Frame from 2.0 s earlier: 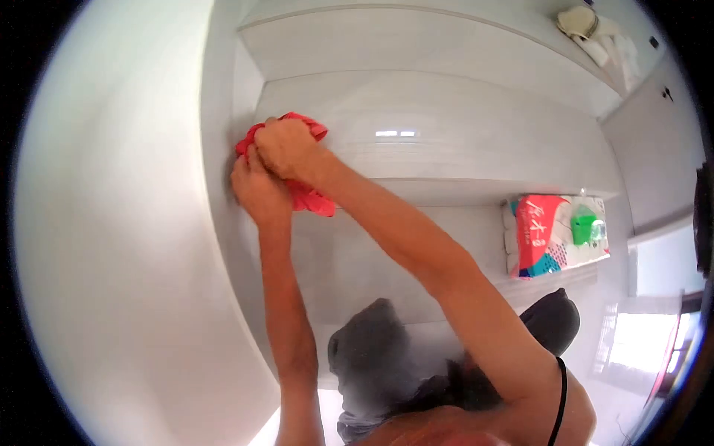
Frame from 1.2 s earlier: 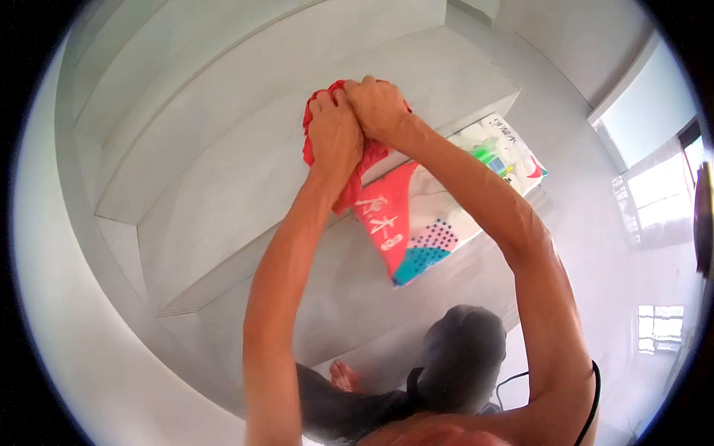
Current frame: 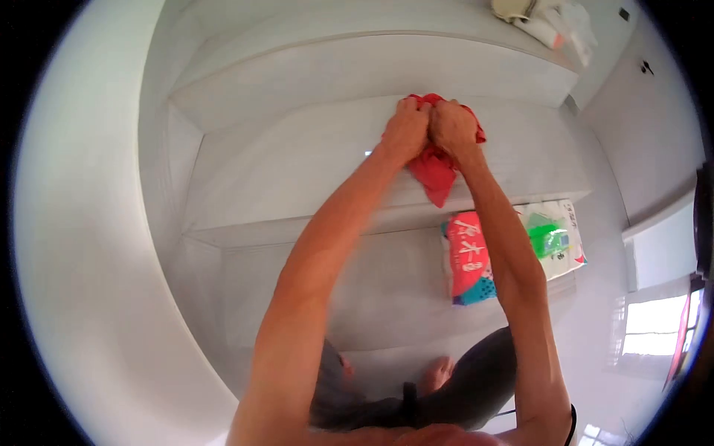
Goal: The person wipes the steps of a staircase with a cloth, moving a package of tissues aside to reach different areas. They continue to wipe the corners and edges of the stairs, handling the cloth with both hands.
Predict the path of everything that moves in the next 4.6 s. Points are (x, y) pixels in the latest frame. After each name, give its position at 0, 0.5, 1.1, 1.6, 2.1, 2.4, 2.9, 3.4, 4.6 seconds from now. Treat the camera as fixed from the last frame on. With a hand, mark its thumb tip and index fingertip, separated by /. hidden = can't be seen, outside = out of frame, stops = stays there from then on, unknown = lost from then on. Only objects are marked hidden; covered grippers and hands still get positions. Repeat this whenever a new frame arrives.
red cloth: (436, 140) (272, 164) (394, 127) (526, 143) (470, 137) (532, 135) (568, 157) (522, 143) (546, 151)
left hand: (421, 125)/(426, 108) (250, 156)/(246, 144) (389, 110)/(384, 99) (526, 138)/(532, 123) (471, 137)/(461, 110) (535, 131)/(531, 107) (567, 150)/(580, 140) (503, 129)/(514, 115) (519, 140)/(536, 133)
right hand: (436, 116)/(438, 117) (256, 148)/(260, 145) (395, 101)/(395, 101) (532, 123)/(533, 128) (466, 124)/(469, 116) (535, 121)/(535, 118) (579, 147)/(580, 151) (514, 128)/(516, 128) (543, 141)/(545, 142)

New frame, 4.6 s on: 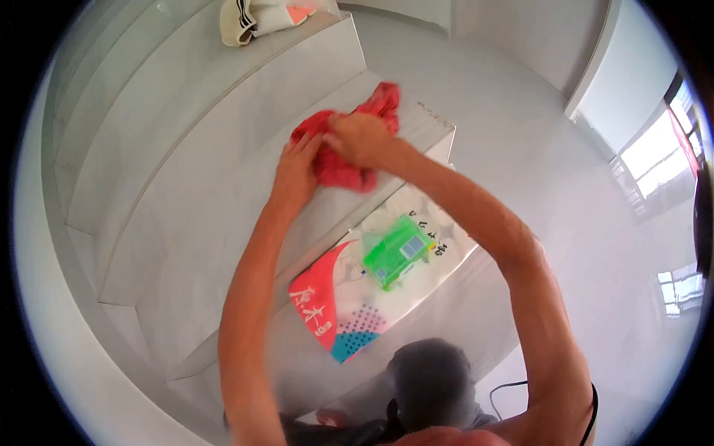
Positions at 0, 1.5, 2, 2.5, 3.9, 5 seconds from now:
red cloth: (347, 143) (148, 315) (162, 367) (164, 313) (370, 124) (146, 317)
left hand: (306, 162)/(320, 135) (149, 324)/(148, 322) (173, 386)/(162, 380) (165, 327)/(152, 311) (368, 147)/(362, 123) (152, 336)/(141, 328)
right hand: (330, 139)/(340, 133) (145, 322)/(145, 314) (166, 377)/(164, 372) (166, 322)/(163, 316) (368, 122)/(378, 118) (147, 327)/(148, 321)

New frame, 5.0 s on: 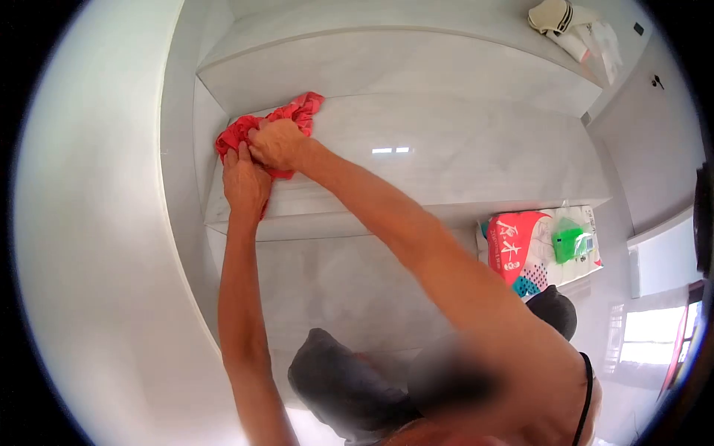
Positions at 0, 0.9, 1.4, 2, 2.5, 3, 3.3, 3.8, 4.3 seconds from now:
red cloth: (268, 136) (498, 114) (507, 122) (287, 170) (479, 142) (587, 160) (579, 154) (481, 120) (556, 133)
left hand: (256, 162)/(245, 143) (500, 126)/(499, 111) (499, 141)/(503, 118) (255, 201)/(262, 177) (454, 156)/(469, 131) (581, 164)/(588, 150) (568, 158)/(577, 143) (462, 131)/(469, 106) (547, 139)/(555, 122)
right hand: (258, 148)/(263, 143) (503, 108)/(505, 110) (506, 117)/(512, 124) (277, 194)/(275, 185) (478, 158)/(473, 155) (590, 157)/(591, 163) (578, 148)/(579, 155) (480, 123)/(485, 124) (558, 132)/(562, 132)

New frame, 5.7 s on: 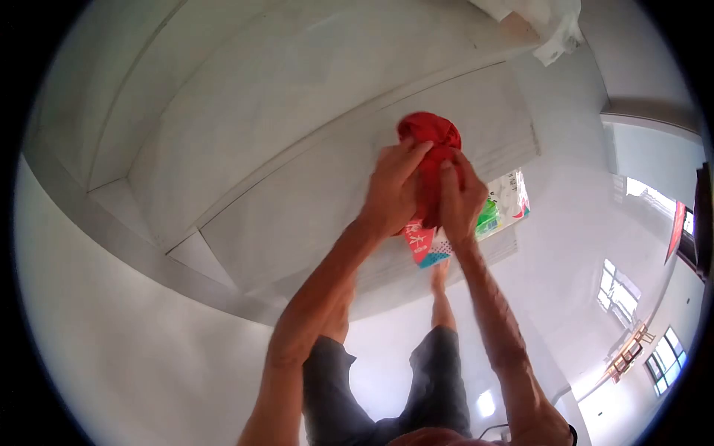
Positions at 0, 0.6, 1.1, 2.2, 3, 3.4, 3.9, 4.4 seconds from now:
red cloth: (430, 162) (273, 87) (401, 50) (399, 44) (165, 201) (224, 145) (244, 107) (257, 102)
left hand: (411, 172)/(426, 148) (259, 136)/(254, 111) (377, 73)/(385, 44) (381, 60)/(383, 32) (173, 214)/(159, 212) (221, 157)/(208, 144) (247, 142)/(234, 116) (248, 139)/(240, 115)
right hand: (447, 162)/(449, 150) (266, 134)/(258, 104) (397, 67)/(406, 61) (394, 41)/(407, 37) (178, 210)/(170, 201) (237, 143)/(229, 124) (249, 127)/(248, 109) (257, 130)/(254, 105)

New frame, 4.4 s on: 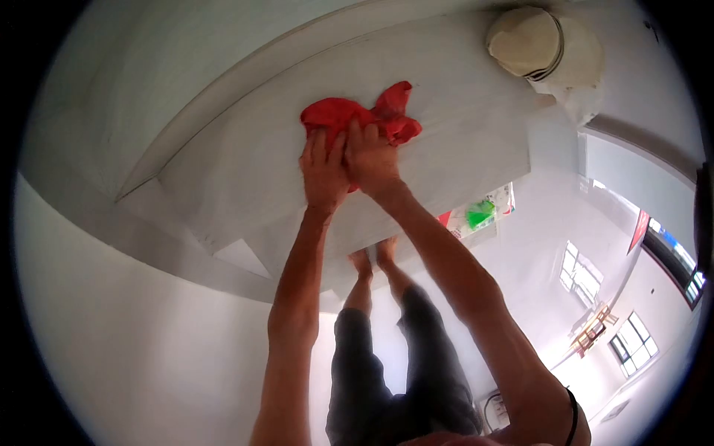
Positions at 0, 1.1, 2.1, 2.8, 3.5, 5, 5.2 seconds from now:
red cloth: (355, 125) (365, 127) (363, 125) (361, 128) (445, 171) (374, 61) (407, 49)
left hand: (344, 157)/(340, 135) (365, 146)/(344, 129) (348, 160)/(341, 133) (340, 146)/(344, 121) (404, 156)/(424, 156) (351, 89)/(363, 54) (393, 62)/(407, 32)
right hand: (351, 149)/(353, 127) (349, 154)/(353, 130) (355, 150)/(353, 135) (342, 157)/(357, 108) (444, 175)/(465, 168) (367, 77)/(372, 45) (402, 58)/(420, 24)

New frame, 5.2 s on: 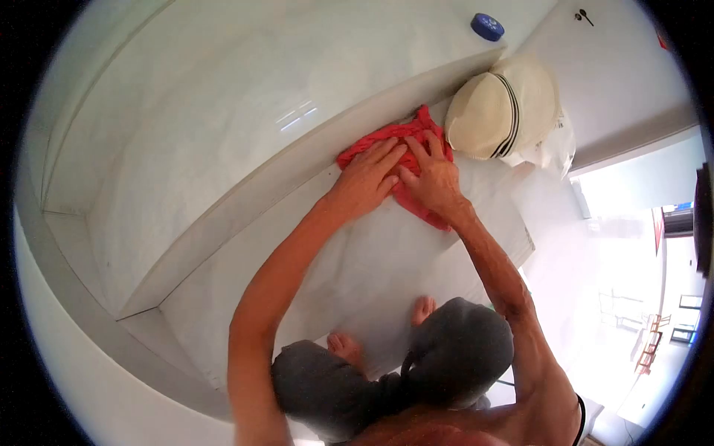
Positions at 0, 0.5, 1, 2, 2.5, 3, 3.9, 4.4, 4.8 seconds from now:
red cloth: (405, 163) (381, 171) (331, 214) (262, 238) (196, 291) (223, 330) (246, 302) (258, 300) (257, 299)
left hand: (396, 178)/(401, 146) (369, 194)/(365, 162) (324, 241)/(316, 208) (272, 262)/(247, 238) (216, 307)/(185, 302) (240, 342)/(209, 342) (235, 348)/(233, 340) (232, 352)/(246, 357) (232, 353)/(237, 360)
right hand: (403, 172)/(411, 135) (373, 174)/(385, 150) (325, 227)/(326, 184) (269, 248)/(240, 214) (196, 302)/(184, 282) (227, 341)/(203, 330) (261, 308)/(220, 294) (269, 292)/(227, 285) (267, 294)/(228, 285)

